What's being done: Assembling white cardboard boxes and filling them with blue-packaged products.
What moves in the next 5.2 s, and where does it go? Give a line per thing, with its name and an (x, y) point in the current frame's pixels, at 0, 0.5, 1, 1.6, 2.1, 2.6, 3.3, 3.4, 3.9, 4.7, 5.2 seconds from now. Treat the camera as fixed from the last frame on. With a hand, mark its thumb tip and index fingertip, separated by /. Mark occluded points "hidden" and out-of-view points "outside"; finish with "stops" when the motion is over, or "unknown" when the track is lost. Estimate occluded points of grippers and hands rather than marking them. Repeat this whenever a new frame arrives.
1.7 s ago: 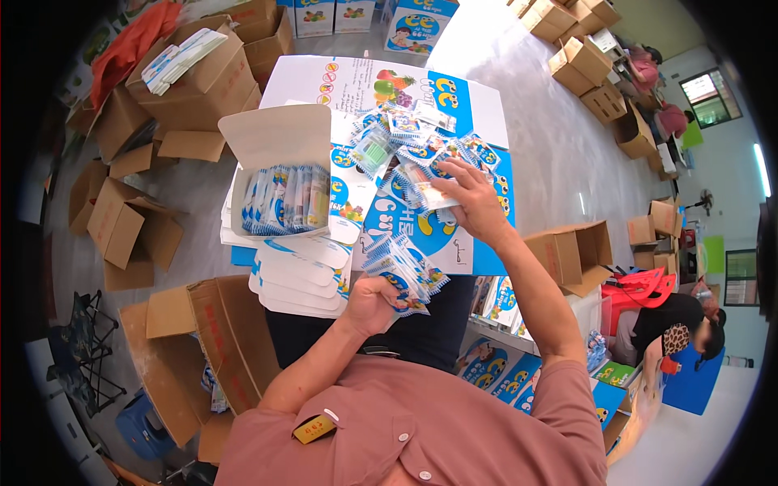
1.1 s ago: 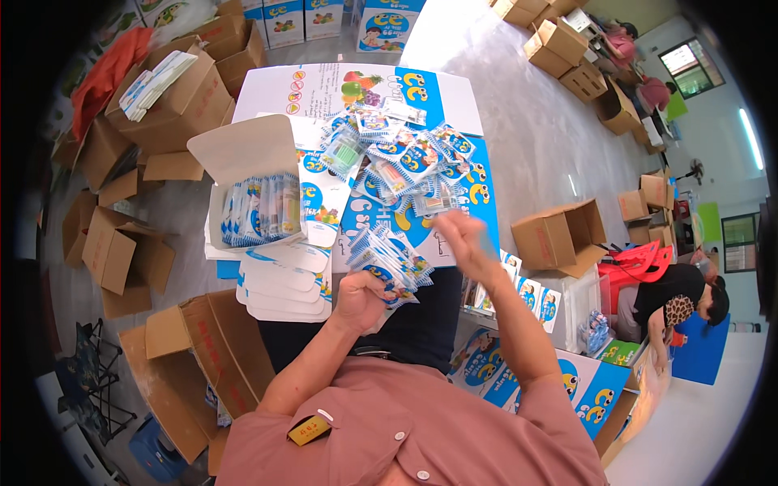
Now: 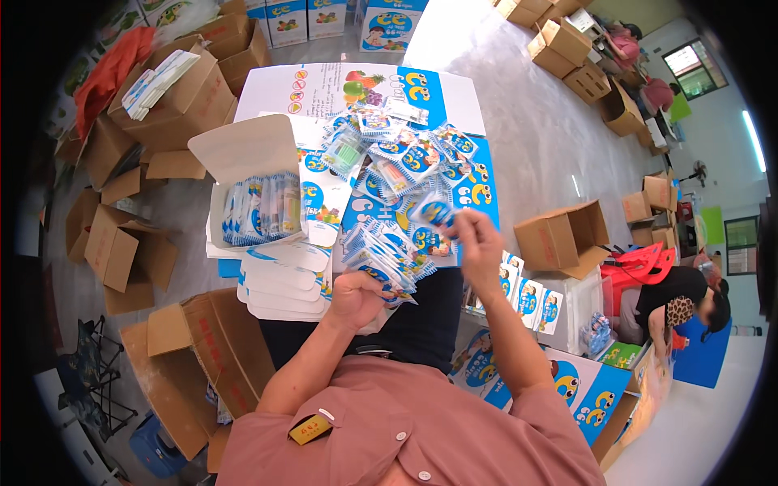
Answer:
bunch of blue candy packets: (382, 259) (378, 264) (394, 272) (380, 270) (411, 245) (421, 234) (416, 239) (418, 234) (418, 239) stops
blue-edged candy packet: (429, 241) (429, 241) (454, 232) hidden hidden hidden hidden hidden hidden hidden hidden
blue-edged candy packet: hidden hidden hidden (394, 142) (446, 188) hidden hidden hidden hidden hidden hidden
blue-edged candy packet: hidden hidden hidden hidden (415, 156) (415, 156) (405, 156) (408, 154) (447, 154) hidden hidden
left hand: (372, 288)/(391, 245) (364, 292)/(382, 251) (379, 302)/(395, 259) (374, 303)/(390, 263) (405, 267)/(404, 217) (426, 267)/(396, 197) (425, 263)/(398, 205) (429, 265)/(402, 206) (429, 265)/(408, 211) (430, 265)/(403, 204) (432, 272)/(394, 199)
right hand: (458, 220)/(453, 216) (432, 257)/(427, 234) (454, 229)/(454, 221) (415, 156)/(390, 135) (452, 194)/(441, 181) (461, 207)/(419, 193) (424, 167)/(412, 140) (423, 168)/(412, 142) (457, 174)/(455, 164) (449, 206)/(428, 204) (449, 212)/(437, 192)

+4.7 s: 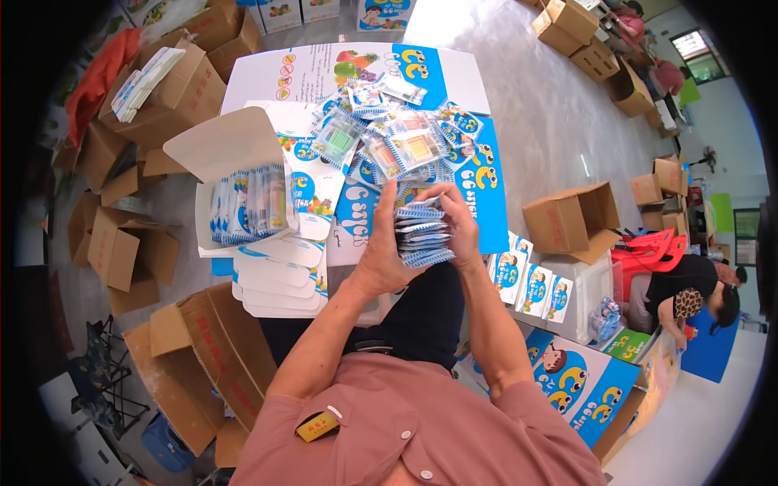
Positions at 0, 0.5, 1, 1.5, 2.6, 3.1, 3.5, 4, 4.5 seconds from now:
bunch of blue candy packets: (422, 232) (420, 232) (423, 223) (228, 202) (240, 199) (247, 183) (259, 193) (266, 196) (264, 199)
left hand: (431, 255)/(399, 193) (434, 263)/(390, 186) (438, 254)/(409, 195) (269, 235)/(207, 176) (242, 203)/(206, 178) (272, 162)/(213, 159) (279, 198)/(237, 162) (242, 207)/(213, 171) (234, 201)/(224, 185)
right hand: (450, 192)/(428, 191) (449, 200)/(437, 178) (434, 203)/(422, 179) (377, 174)/(373, 152) (280, 189)/(287, 169) (288, 194)/(291, 174) (295, 192)/(296, 159) (290, 180)/(293, 143) (281, 189)/(284, 145)

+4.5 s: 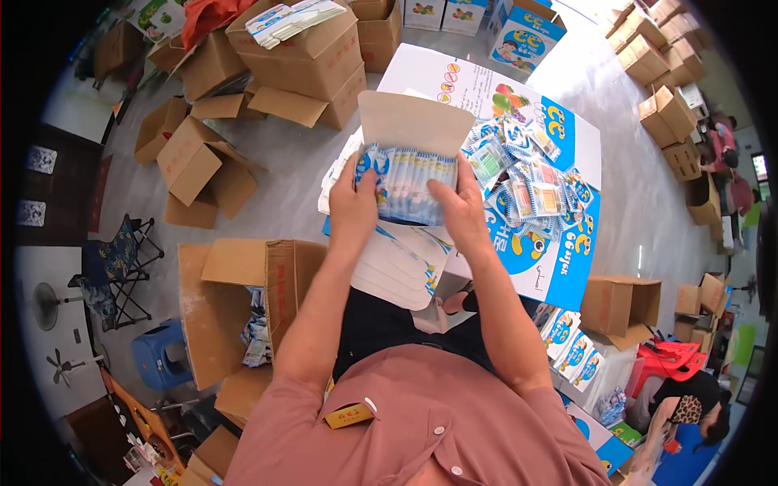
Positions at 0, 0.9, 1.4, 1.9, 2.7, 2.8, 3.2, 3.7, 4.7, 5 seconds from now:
white and blue printed product box: (407, 180) (418, 186) (416, 191) (412, 209) (412, 206) (409, 208) (419, 205) stops
bunch of blue candy packets: (407, 185) (417, 198) hidden hidden hidden hidden hidden hidden hidden hidden
left hand: (379, 174)/(366, 153) (384, 173)/(386, 159) (369, 176)/(371, 178) (365, 194)/(357, 189) (379, 243)/(389, 215) (375, 245)/(387, 225) (397, 239)/(415, 232) (399, 241)/(412, 222) (398, 240)/(412, 215) (391, 247)/(409, 220)
right hand: (433, 185)/(443, 147) (450, 172)/(444, 156) (471, 174)/(461, 180) (427, 202)/(410, 193) (424, 251)/(404, 226) (420, 246)/(398, 237) (437, 269)/(422, 247) (434, 239)/(424, 227) (444, 240)/(435, 222) (443, 243)/(434, 228)

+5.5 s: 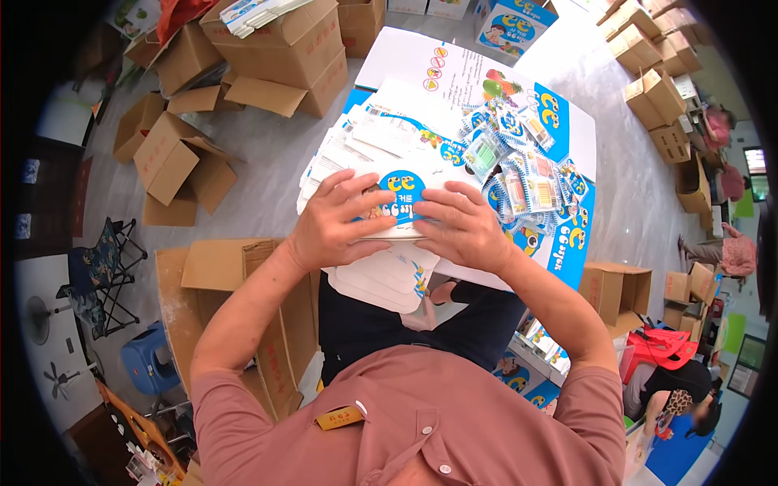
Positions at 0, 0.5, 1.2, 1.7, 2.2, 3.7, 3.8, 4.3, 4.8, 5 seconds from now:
white and blue printed product box: (399, 203) (365, 199) (609, 281) (560, 322) (571, 308) stops
white and blue printed product box: (416, 136) (416, 136) (416, 136) (416, 136) (416, 136) (413, 163) (409, 166) (396, 173) (429, 158) (426, 145)
left hand: (377, 247)/(392, 221) (369, 226)/(371, 179) (340, 172)/(325, 157) (318, 176)/(311, 159) (349, 188)/(344, 168) (370, 105)/(357, 101) (354, 112)/(343, 118) (281, 187)/(281, 171) (369, 148)/(308, 125) (368, 183)/(340, 110)
right hand: (424, 248)/(419, 228) (382, 231)/(388, 195) (604, 279)/(606, 287) (552, 317)/(560, 327) (587, 283)/(593, 291) (451, 208)/(454, 208) (453, 214)/(456, 209) (506, 163)/(483, 148) (553, 174)/(536, 143) (508, 182)/(517, 136)

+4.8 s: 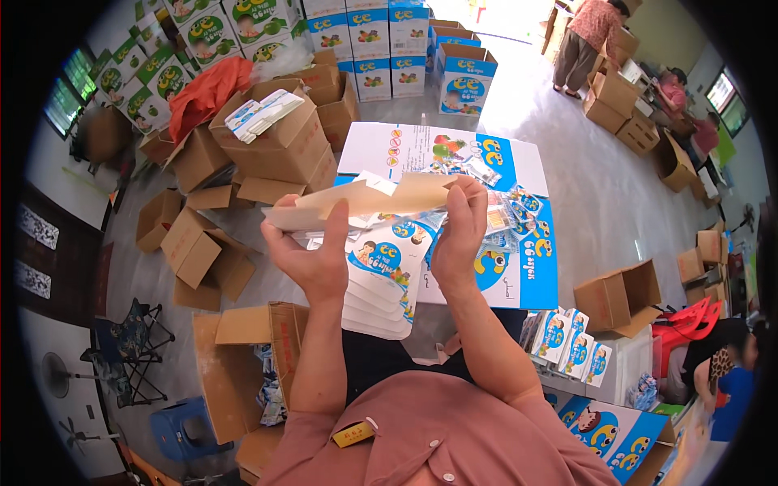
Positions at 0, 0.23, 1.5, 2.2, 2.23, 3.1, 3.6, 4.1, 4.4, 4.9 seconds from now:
white and blue printed product box: (371, 207) (367, 199) (386, 237) (390, 244) (391, 244) (369, 235) (357, 229) stops
bunch of blue candy packets: hidden hidden hidden hidden hidden (490, 216) (490, 216) (499, 225) (473, 246) (448, 275)
left hand: (334, 207)/(299, 201) (336, 227)/(316, 190) (368, 239)/(353, 211) (365, 230)/(358, 223) (365, 230)/(358, 223) (357, 295)/(326, 216) (350, 282)/(316, 227) (462, 296)/(454, 265) (494, 277)/(462, 238) (437, 254)/(451, 253)
right hand: (456, 191)/(447, 177) (424, 206)/(432, 178) (402, 224)/(402, 208) (396, 221)/(398, 199) (401, 217)/(400, 197) (402, 283)/(410, 188) (494, 253)/(474, 193) (502, 247)/(490, 215) (470, 270)/(468, 233) (495, 251)/(483, 199)

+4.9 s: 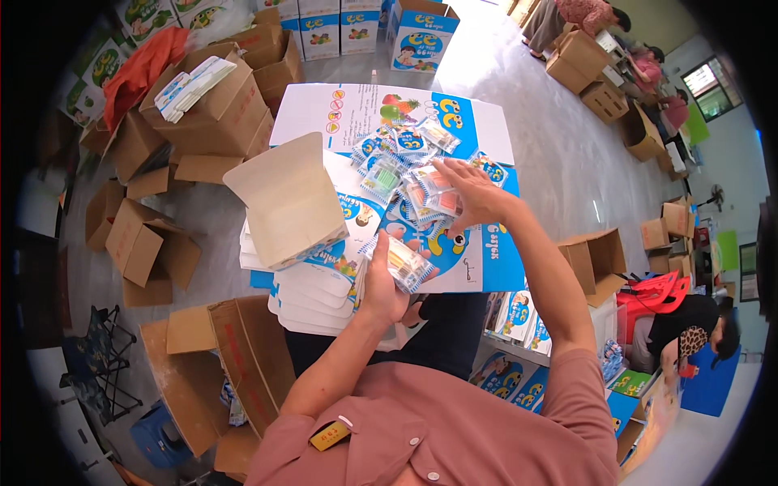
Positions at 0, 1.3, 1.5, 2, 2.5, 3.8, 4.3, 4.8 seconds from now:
bunch of blue candy packets: (400, 260) (389, 261) (387, 257) (395, 233) (395, 222) (392, 258) (394, 250) (401, 244)
blue-edged candy packet: hidden (421, 193) (427, 198) (450, 186) (434, 227) hidden hidden hidden
blue-edged candy packet: hidden hidden hidden (420, 208) hidden (416, 205) (428, 220) (420, 228)
left hand: (385, 236)/(402, 232) (388, 247)/(396, 241) (393, 243)/(397, 237) (415, 227)/(405, 214) (426, 233)/(418, 216) (403, 257)/(404, 238) (403, 248)/(392, 231) (419, 251)/(416, 235)
right hand: (452, 226)/(438, 167) (404, 216)/(427, 178) (427, 219)/(426, 191) (458, 200)/(460, 183) (435, 221)/(434, 206) (427, 217)/(428, 190) (439, 224)/(438, 215) (431, 239)/(431, 236)

